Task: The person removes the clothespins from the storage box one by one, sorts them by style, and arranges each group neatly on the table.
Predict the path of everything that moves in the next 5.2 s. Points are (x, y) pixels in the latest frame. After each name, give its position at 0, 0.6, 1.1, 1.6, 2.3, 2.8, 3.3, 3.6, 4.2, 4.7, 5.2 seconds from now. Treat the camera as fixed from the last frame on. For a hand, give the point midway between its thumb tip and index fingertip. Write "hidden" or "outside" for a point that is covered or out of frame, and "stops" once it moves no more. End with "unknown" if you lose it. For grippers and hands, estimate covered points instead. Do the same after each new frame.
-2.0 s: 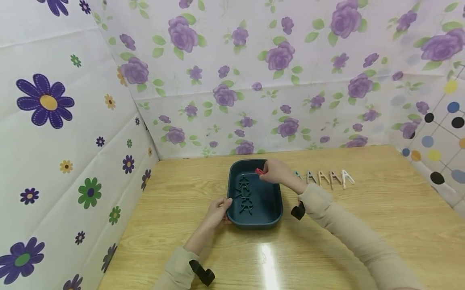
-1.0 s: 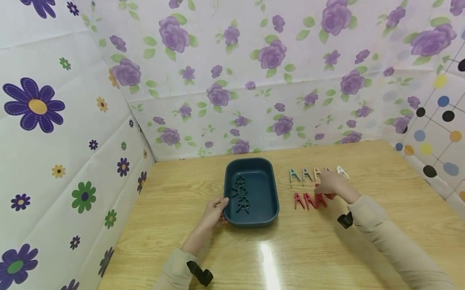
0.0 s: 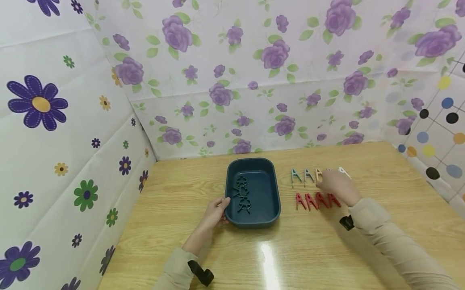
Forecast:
dark green clip: (244, 205) (244, 205) (244, 205) (244, 205) (241, 210) (239, 214) (243, 203) (249, 197) (281, 190) (302, 210) (308, 222)
right hand: (316, 185) (287, 180) (254, 186) (240, 202) (240, 205) (242, 211) (245, 207) (252, 201) (282, 196) (301, 213) (304, 224)

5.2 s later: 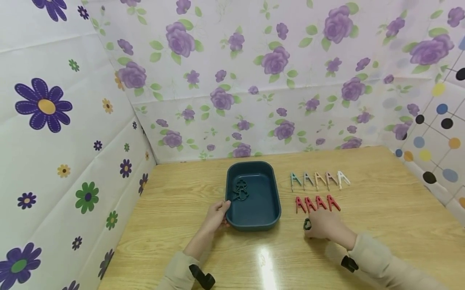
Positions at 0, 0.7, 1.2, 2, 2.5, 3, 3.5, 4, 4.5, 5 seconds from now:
dark green clip: (241, 196) (241, 196) (241, 196) (241, 196) (241, 196) (241, 196) (240, 195) (240, 195) (241, 188) (253, 177)
right hand: (304, 227) (288, 209) (279, 201) (257, 186) (241, 178) (233, 193) (240, 196) (242, 196) (244, 192) (256, 184)

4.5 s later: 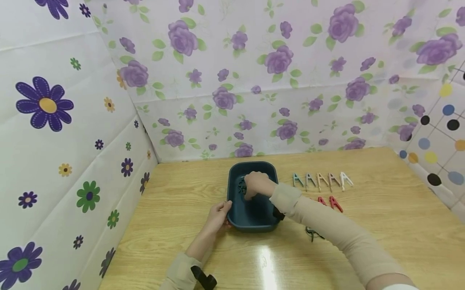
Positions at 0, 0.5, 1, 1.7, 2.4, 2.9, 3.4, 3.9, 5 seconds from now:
dark green clip: (243, 188) (255, 177) (293, 186) (334, 222) (330, 226) (331, 228) (333, 231) stops
right hand: (246, 193) (258, 184) (295, 194) (330, 227) (326, 234) (327, 235) (320, 224) (305, 217) (257, 180)

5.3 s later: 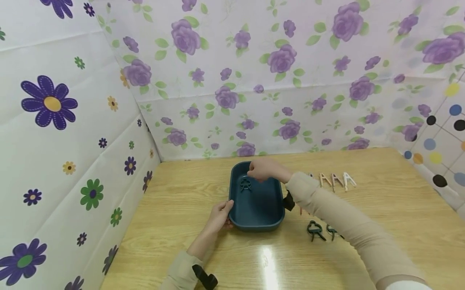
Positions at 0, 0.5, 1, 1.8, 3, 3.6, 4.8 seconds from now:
dark green clip: (246, 185) (246, 185) (245, 183) (245, 180) (264, 179) (282, 184) hidden
right hand: (249, 176) (240, 180) (240, 184) (242, 184) (263, 186) (281, 189) unknown

